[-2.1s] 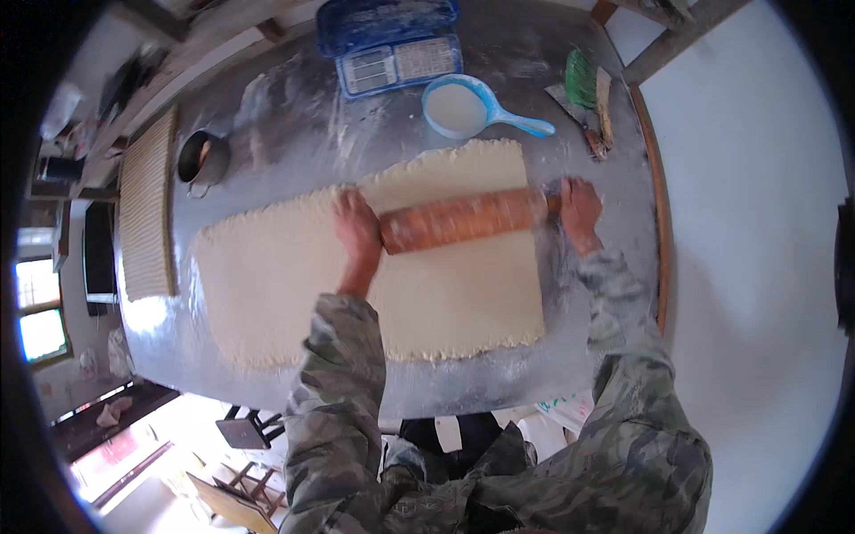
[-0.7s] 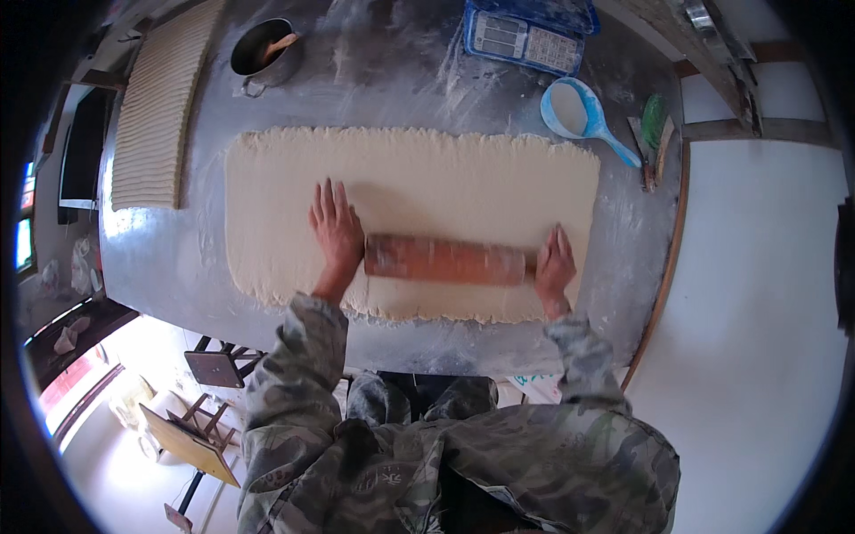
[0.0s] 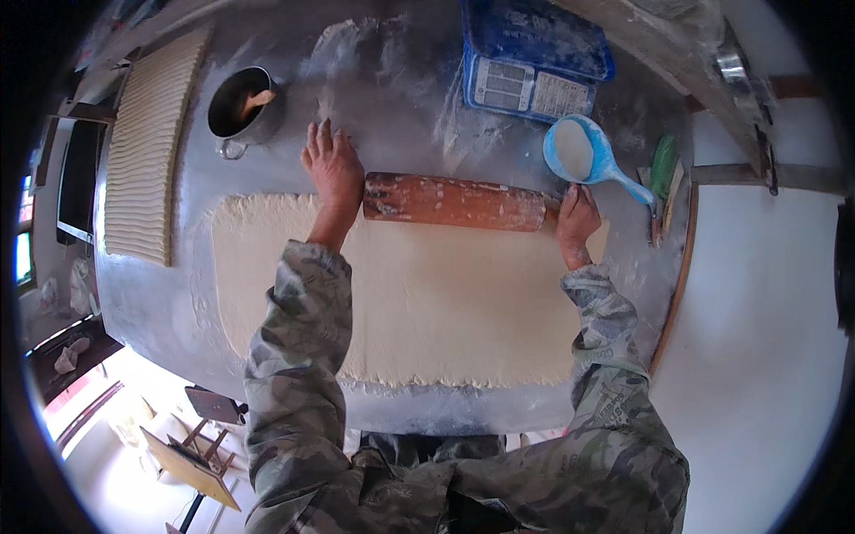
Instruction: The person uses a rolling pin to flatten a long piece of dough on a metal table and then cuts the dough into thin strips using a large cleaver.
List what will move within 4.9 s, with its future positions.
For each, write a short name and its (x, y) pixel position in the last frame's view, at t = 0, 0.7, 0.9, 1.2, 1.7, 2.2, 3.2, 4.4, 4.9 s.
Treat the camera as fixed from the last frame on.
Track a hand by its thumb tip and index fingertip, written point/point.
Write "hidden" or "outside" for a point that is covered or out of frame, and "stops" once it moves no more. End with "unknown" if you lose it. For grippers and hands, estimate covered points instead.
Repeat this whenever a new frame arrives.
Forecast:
wooden rolling pin: (454, 202) (493, 196) (483, 208) (525, 243) (534, 289) (543, 264) (359, 346) (359, 204) (369, 170)
left hand: (345, 142)/(343, 128) (389, 137)/(385, 137) (381, 163)/(376, 165) (435, 187)/(431, 185) (455, 244)/(453, 242) (463, 225)/(462, 221) (269, 305)/(268, 292) (256, 159)/(252, 138) (264, 137)/(266, 126)
right hand: (572, 187)/(572, 183) (606, 192)/(607, 189) (588, 200)/(590, 196) (622, 232)/(623, 230) (624, 275)/(621, 278) (628, 258)/(623, 265) (461, 328)/(471, 310) (486, 183)/(497, 173) (491, 153)/(498, 143)

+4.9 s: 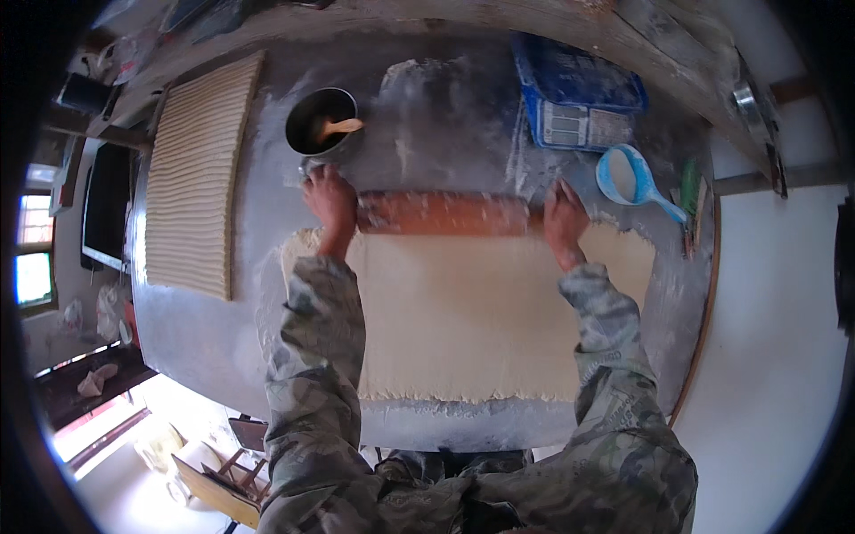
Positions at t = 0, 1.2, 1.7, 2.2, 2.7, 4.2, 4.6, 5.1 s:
wooden rolling pin: (445, 214) (490, 219) (485, 250) (359, 383) (342, 254) (393, 222) (395, 204) (348, 369)
left hand: (334, 180)/(335, 169) (392, 181)/(394, 172) (395, 222)/(401, 216) (281, 355)/(284, 346) (259, 222)/(262, 214) (294, 197)/(298, 191) (296, 182)/(301, 180) (272, 331)/(277, 326)
right hand: (550, 194)/(554, 184) (585, 206)/(586, 210) (585, 241)/(586, 243) (473, 367)/(475, 356) (449, 233)/(458, 217) (501, 198)/(508, 194) (505, 182)/(510, 177) (461, 356)/(465, 341)

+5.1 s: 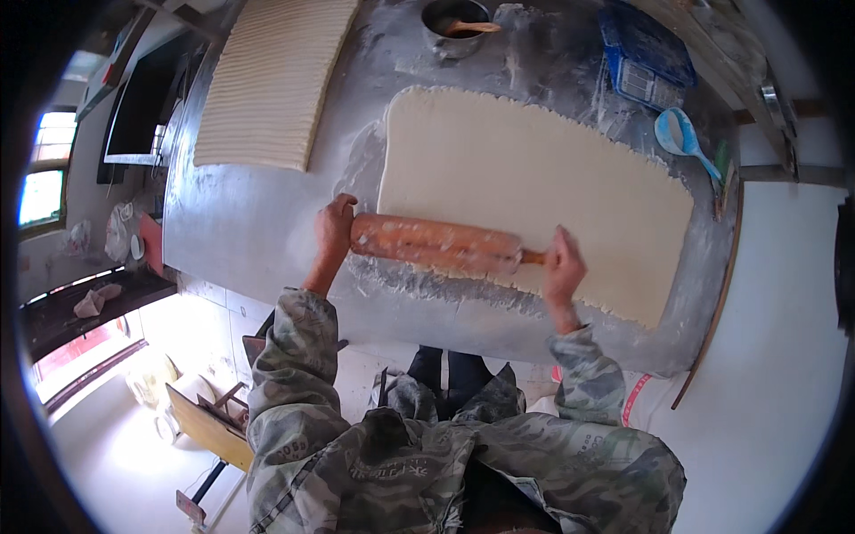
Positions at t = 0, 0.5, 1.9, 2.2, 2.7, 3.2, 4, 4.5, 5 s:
wooden rolling pin: (436, 246) (428, 251) (428, 222) (437, 231) (441, 215) (442, 222) (519, 242) (516, 271) (513, 274)
left hand: (351, 203)/(356, 200) (353, 199)/(355, 195) (355, 176)/(354, 180) (357, 189)/(357, 191) (361, 169)/(362, 173) (362, 185)/(365, 183) (442, 184)/(446, 163) (433, 216)/(435, 189) (433, 223)/(433, 196)
right hand: (552, 243)/(555, 231) (532, 252)/(538, 235) (540, 216)/(546, 202) (537, 224)/(544, 208) (542, 200)/(549, 188) (558, 206)/(559, 202) (603, 259)/(609, 250) (596, 274)/(604, 263) (598, 275)/(607, 262)

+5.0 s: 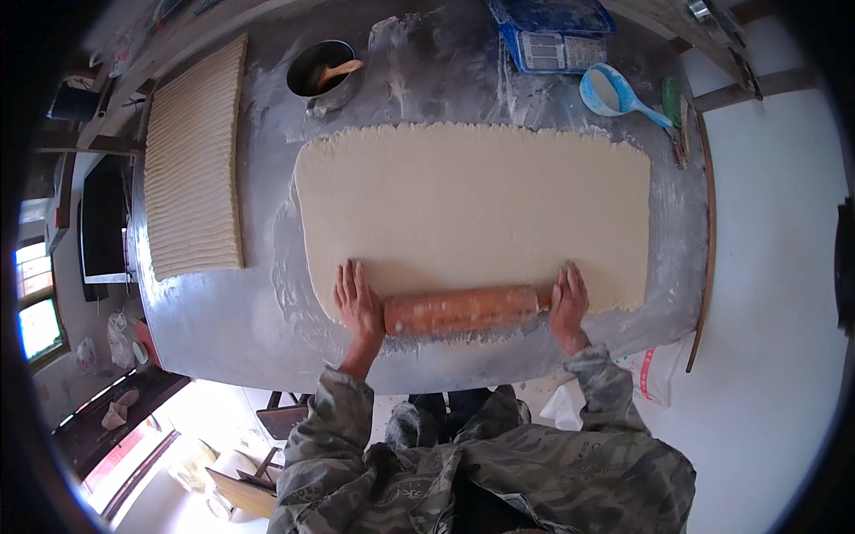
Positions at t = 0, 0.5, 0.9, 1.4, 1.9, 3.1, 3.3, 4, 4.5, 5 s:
wooden rolling pin: (461, 310) (452, 192) (436, 149) (530, 286) (538, 143) (578, 294) (580, 268) (576, 275) (531, 304) (435, 302)
left hand: (367, 282)/(358, 257) (356, 162)/(355, 146) (352, 138)/(354, 136) (446, 257)/(450, 249) (447, 98)/(444, 98) (503, 283)/(501, 281) (510, 239)/(507, 238) (506, 260)/(506, 258) (474, 223)/(483, 220) (414, 189)/(420, 190)
right hand: (557, 279)/(565, 261) (560, 159)/(563, 151) (555, 128)/(556, 134) (620, 271)/(624, 262) (628, 134)/(628, 131) (660, 277)/(660, 269) (650, 250)/(654, 241) (632, 260)/(640, 257) (583, 355)/(591, 346) (469, 379)/(480, 369)

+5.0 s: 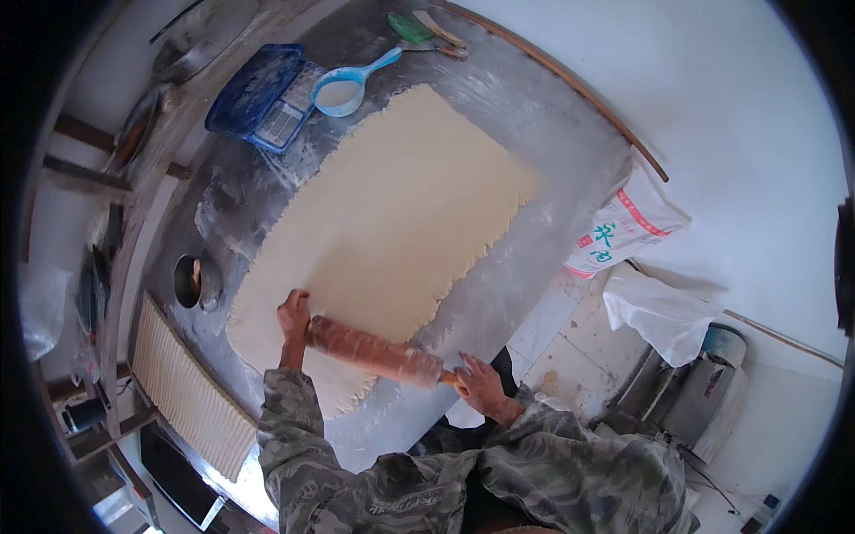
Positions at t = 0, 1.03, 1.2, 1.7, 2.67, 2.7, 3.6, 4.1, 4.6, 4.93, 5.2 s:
wooden rolling pin: (375, 354) (438, 215) (460, 179) (379, 330) (375, 209) (381, 197) (314, 295) (276, 355) (250, 310) (250, 303) (288, 349)
left hand: (298, 296)/(303, 293) (371, 160)/(373, 158) (402, 129)/(402, 129) (314, 283)/(315, 281) (309, 162)/(312, 159) (317, 148)/(320, 146) (256, 245)/(257, 241) (227, 369)/(229, 365) (208, 340)/(212, 338) (215, 339)/(217, 336) (248, 373)/(251, 371)
right hand: (459, 383)/(458, 369) (518, 261)/(516, 250) (539, 231)/(538, 222) (461, 375)/(458, 359) (463, 246)/(459, 231) (469, 236)/(466, 221) (391, 338)/(381, 323) (321, 312)/(308, 299) (268, 235)/(270, 226) (271, 228)/(277, 224) (316, 275)/(319, 268)

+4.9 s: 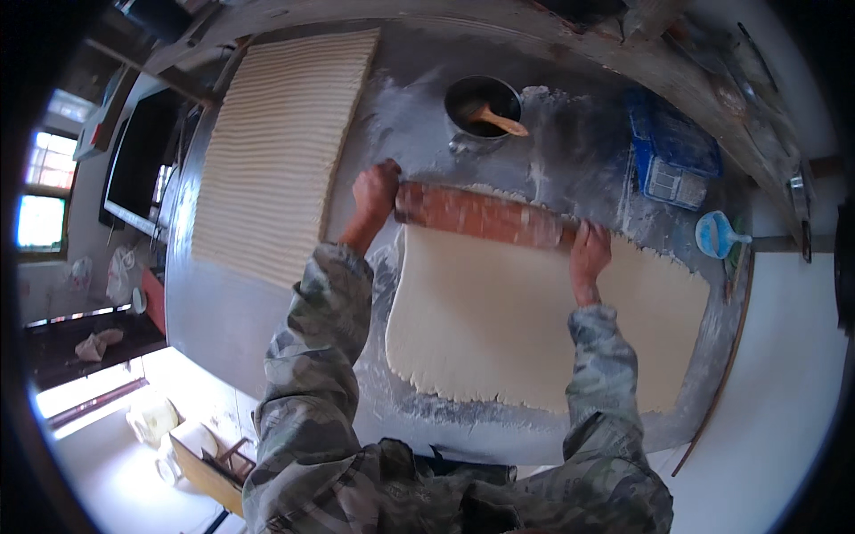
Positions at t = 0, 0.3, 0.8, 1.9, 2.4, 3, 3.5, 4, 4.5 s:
wooden rolling pin: (478, 216) (457, 295) (445, 367) (456, 361) (459, 294) (515, 317) (558, 261) (579, 292) (609, 270)
left hand: (393, 173)/(395, 172) (380, 243)/(381, 243) (372, 368)/(373, 362) (370, 326)/(373, 318) (371, 240)/(375, 235) (429, 266)/(436, 261) (478, 199)/(480, 197) (501, 240)/(504, 238) (537, 223)/(537, 222)
right hand: (584, 222)/(583, 221) (566, 304)/(565, 296) (551, 299)/(550, 289) (566, 335)/(569, 324) (567, 280)/(573, 267) (610, 311)/(614, 303) (648, 271)/(645, 269) (661, 292)/(662, 285) (677, 281)/(676, 276)

